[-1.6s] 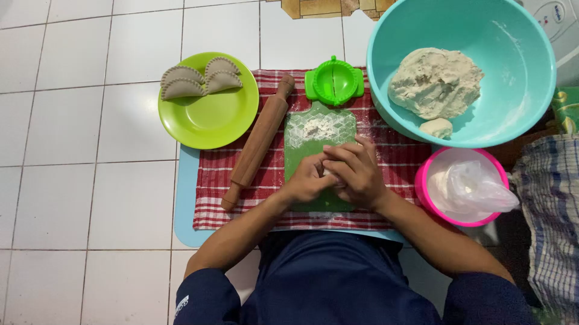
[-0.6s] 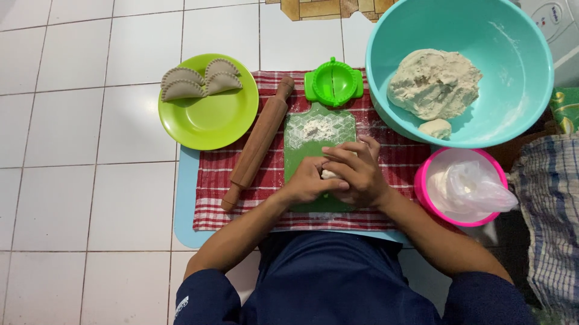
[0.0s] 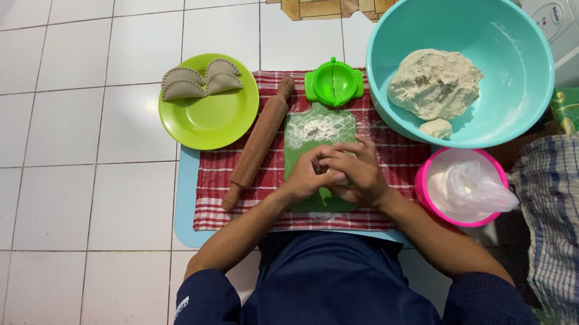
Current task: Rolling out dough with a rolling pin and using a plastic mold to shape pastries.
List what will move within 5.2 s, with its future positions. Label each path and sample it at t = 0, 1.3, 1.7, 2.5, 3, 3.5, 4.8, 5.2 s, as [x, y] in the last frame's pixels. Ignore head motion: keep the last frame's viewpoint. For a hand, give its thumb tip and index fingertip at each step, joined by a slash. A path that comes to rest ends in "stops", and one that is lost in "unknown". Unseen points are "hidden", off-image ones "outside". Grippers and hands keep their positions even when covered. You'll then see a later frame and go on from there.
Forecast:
small dough ball: [335, 175] [329, 165] [316, 165] [308, 167] [329, 163] [336, 172] stops
left hand: [343, 175]/[343, 150] [343, 171]/[339, 161] [333, 166]/[326, 159] [335, 170]/[318, 171] [338, 167]/[345, 151] [349, 192]/[349, 163] [349, 185]/[346, 159] [349, 179]/[346, 155]
right hand: [324, 175]/[323, 160] [327, 172]/[329, 150] [320, 186]/[332, 147] [316, 190]/[331, 150] [326, 175]/[329, 155] [330, 175]/[327, 157] [333, 180]/[331, 164] [332, 174]/[332, 160]

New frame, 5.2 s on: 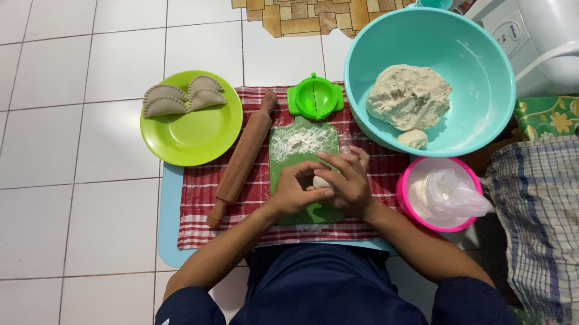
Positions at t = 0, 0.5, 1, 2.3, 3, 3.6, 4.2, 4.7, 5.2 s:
small dough ball: [322, 183] [329, 179] [316, 176] [308, 169] [331, 169] [323, 177] [313, 177] [309, 174] [292, 179]
left hand: [333, 191]/[329, 168] [330, 185]/[329, 158] [318, 180]/[317, 166] [316, 176]/[308, 155] [293, 166]/[320, 178] [297, 172]/[300, 173] [323, 189]/[319, 159] [319, 180]/[317, 159] [316, 177]/[305, 181]
right hand: [316, 187]/[315, 173] [318, 184]/[322, 164] [316, 185]/[321, 169] [317, 180]/[320, 159] [317, 175]/[333, 163] [311, 183]/[324, 170] [317, 186]/[316, 174] stops

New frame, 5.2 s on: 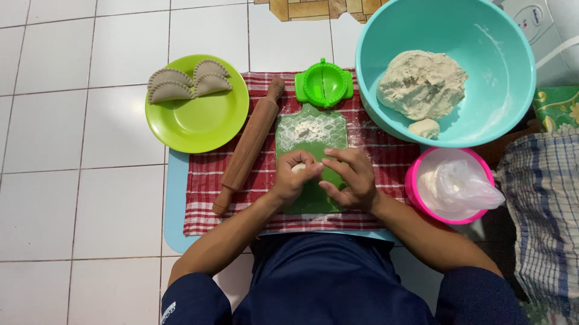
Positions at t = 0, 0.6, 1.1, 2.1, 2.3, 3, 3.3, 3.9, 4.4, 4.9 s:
small dough ball: [299, 168] [300, 168] [314, 173] [318, 170] [317, 167] [316, 167] [319, 164] [317, 167] [303, 170] [295, 169]
left hand: [325, 166]/[312, 170] [328, 175]/[312, 157] [333, 185]/[332, 154] [326, 166]/[331, 165] [327, 167]/[327, 166] [332, 175]/[335, 158] [328, 173]/[331, 153] [325, 163]/[328, 157] [322, 175]/[313, 172] [326, 179]/[299, 177]
right hand: [320, 183]/[323, 162] [314, 188]/[317, 165] [316, 186]/[312, 164] [314, 178]/[317, 158] [318, 173]/[316, 157] [320, 173]/[314, 159] [319, 169]/[325, 154] [316, 183]/[318, 155] [307, 195]/[311, 165] [317, 192]/[317, 164]

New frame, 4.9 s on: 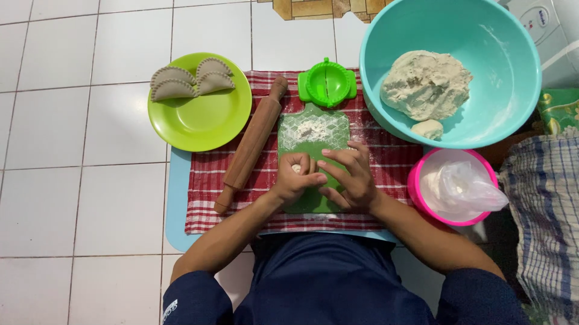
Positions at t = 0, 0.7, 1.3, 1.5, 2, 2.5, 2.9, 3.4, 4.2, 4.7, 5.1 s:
small dough ball: [297, 168] [324, 164] [326, 157] [328, 155] [309, 175] [304, 170] [300, 166] [290, 162] [295, 164] [299, 165] [319, 166]
left hand: [328, 178]/[301, 176] [326, 168]/[325, 144] [322, 158]/[322, 146] [326, 160]/[324, 142] [328, 181]/[323, 161] [313, 161]/[313, 158] [324, 175]/[311, 154] [315, 168]/[294, 157] [300, 145]/[300, 171] [317, 176]/[307, 172] [329, 170]/[336, 148]
right hand: [319, 191]/[319, 164] [318, 171]/[326, 155] [326, 163]/[330, 145] [330, 159]/[334, 149] [317, 177]/[316, 172] [304, 192]/[305, 179] [313, 188]/[303, 179] [316, 180]/[314, 180] [321, 173]/[319, 158] [315, 182]/[316, 160] [319, 171]/[318, 161]

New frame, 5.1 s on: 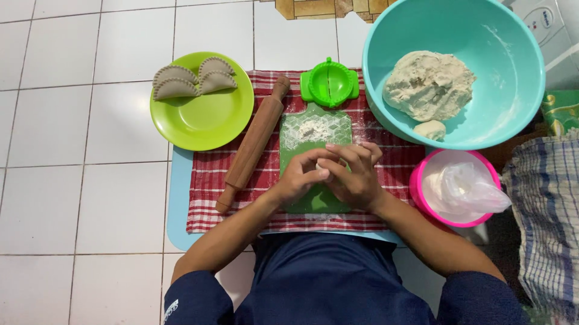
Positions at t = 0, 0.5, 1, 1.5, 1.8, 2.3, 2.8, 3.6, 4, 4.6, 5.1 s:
left hand: [331, 170]/[339, 149] [324, 166]/[334, 153] [323, 163]/[329, 151] [328, 164]/[327, 148] [329, 172]/[326, 148] [327, 163]/[328, 151] [325, 163]/[326, 149] [326, 164]/[323, 158] [324, 158]/[322, 157] [325, 160]/[327, 156] [314, 153]/[315, 162]
right hand: [322, 172]/[321, 162] [328, 170]/[326, 166] [319, 180]/[333, 149] [320, 174]/[329, 154] [324, 177]/[331, 152] [318, 174]/[330, 157] [321, 179]/[331, 152] [322, 173]/[327, 157] [320, 173]/[331, 153] [320, 174]/[328, 154] [316, 183]/[325, 159]

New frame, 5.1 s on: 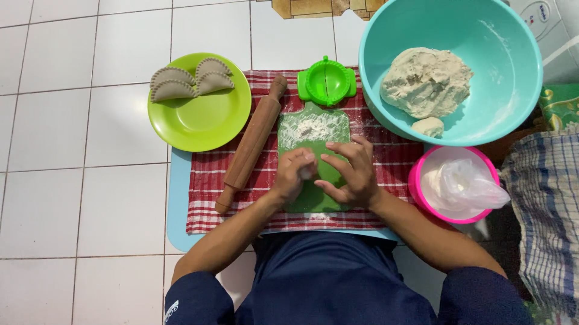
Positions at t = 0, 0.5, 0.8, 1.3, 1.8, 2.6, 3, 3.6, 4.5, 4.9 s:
small dough ball: [312, 165] [300, 167] [317, 165] [324, 162] [317, 165] [320, 163] [314, 163] [318, 163] stops
left hand: [311, 152]/[313, 161] [324, 160]/[316, 169] [314, 166]/[320, 147] [333, 176]/[317, 139] [330, 171]/[325, 153] [330, 170]/[323, 147] [331, 167]/[328, 149] [326, 163]/[330, 152] [325, 160]/[328, 149] [322, 156]/[327, 145]
right hand: [314, 181]/[322, 157] [317, 182]/[321, 158] [318, 171]/[323, 147] [324, 170]/[331, 159] [316, 172]/[319, 159] [324, 170]/[326, 164] [323, 167]/[325, 162] [319, 172]/[326, 160] stops

